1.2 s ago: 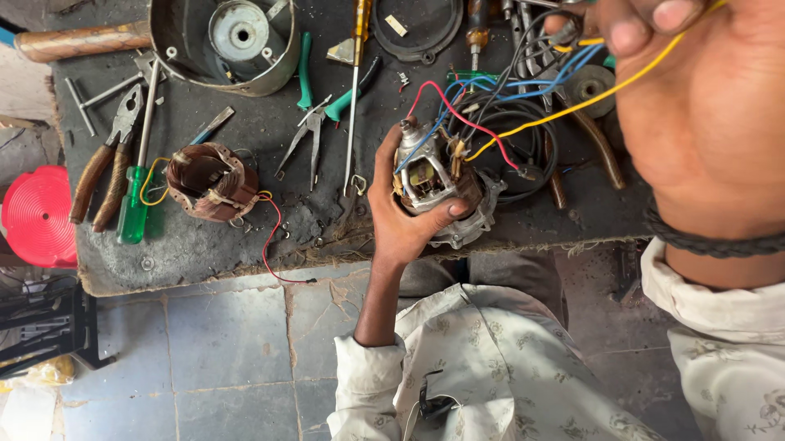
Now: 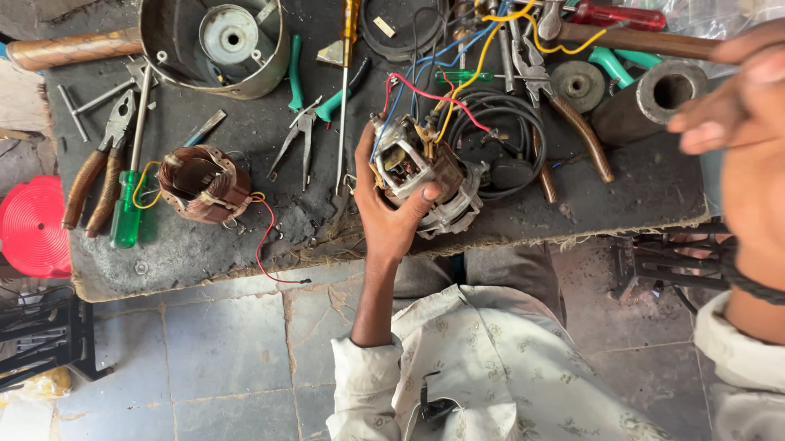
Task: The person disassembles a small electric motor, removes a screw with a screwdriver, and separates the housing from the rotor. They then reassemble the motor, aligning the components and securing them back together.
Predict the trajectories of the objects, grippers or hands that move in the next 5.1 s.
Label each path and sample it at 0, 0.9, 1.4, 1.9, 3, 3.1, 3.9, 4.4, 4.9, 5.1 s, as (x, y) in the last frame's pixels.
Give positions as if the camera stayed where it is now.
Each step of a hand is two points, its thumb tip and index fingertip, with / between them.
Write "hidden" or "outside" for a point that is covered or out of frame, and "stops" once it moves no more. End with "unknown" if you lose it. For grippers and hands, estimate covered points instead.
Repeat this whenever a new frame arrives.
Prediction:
electric motor with colored wires: (423, 178) (402, 178) (398, 170) (425, 177) (426, 177) (424, 173) stops
round metal motor housing: (215, 39) (215, 39) (209, 38) (281, 29) (286, 60) stops
copper stator coil with wires: (204, 184) (204, 184) (204, 184) (204, 184) (204, 184) (204, 184) (99, 97) (136, 93) (186, 126) (204, 129)
left hand: (438, 188)/(375, 123) (356, 151)/(300, 99) (227, 92)/(224, 85) (282, 99)/(279, 103) (271, 148)/(228, 102) (240, 167)/(176, 103) (144, 96)/(66, 71) (43, 83)/(140, 74) (132, 121)/(199, 131) (151, 125)/(206, 149)
right hand: (746, 80)/(729, 87) (422, 218)/(441, 156) (420, 215)/(439, 152) (433, 225)/(473, 170) (438, 231)/(475, 177) stops

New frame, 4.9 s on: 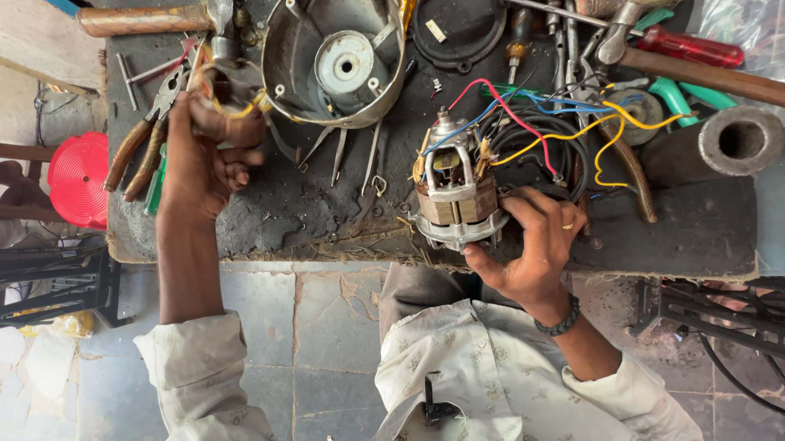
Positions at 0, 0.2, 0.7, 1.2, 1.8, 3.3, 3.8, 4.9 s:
electric motor with colored wires: (457, 190) (458, 188) (455, 190) (454, 190) (456, 188) (678, 171) (615, 154) (434, 145)
round metal motor housing: (335, 59) (335, 59) (335, 59) (335, 59) (340, 66) (384, 286) (418, 230) (390, 214)
copper stator coil with wires: (227, 108) (244, 112) (232, 113) (214, 129) (219, 138) stops
left hand: (177, 94)/(239, 112) (194, 101)/(243, 130) (219, 119)/(214, 147) (302, 151)/(263, 108) (359, 141)/(326, 125) (376, 346)/(350, 321) (419, 288)/(394, 273) (429, 268)/(383, 221)
right hand: (463, 250)/(510, 200) (463, 248)/(510, 200) (462, 251)/(508, 202) (461, 251)/(507, 201) (454, 235)/(517, 206) (732, 221)/(746, 153) (623, 217)/(676, 139) (422, 216)/(502, 119)

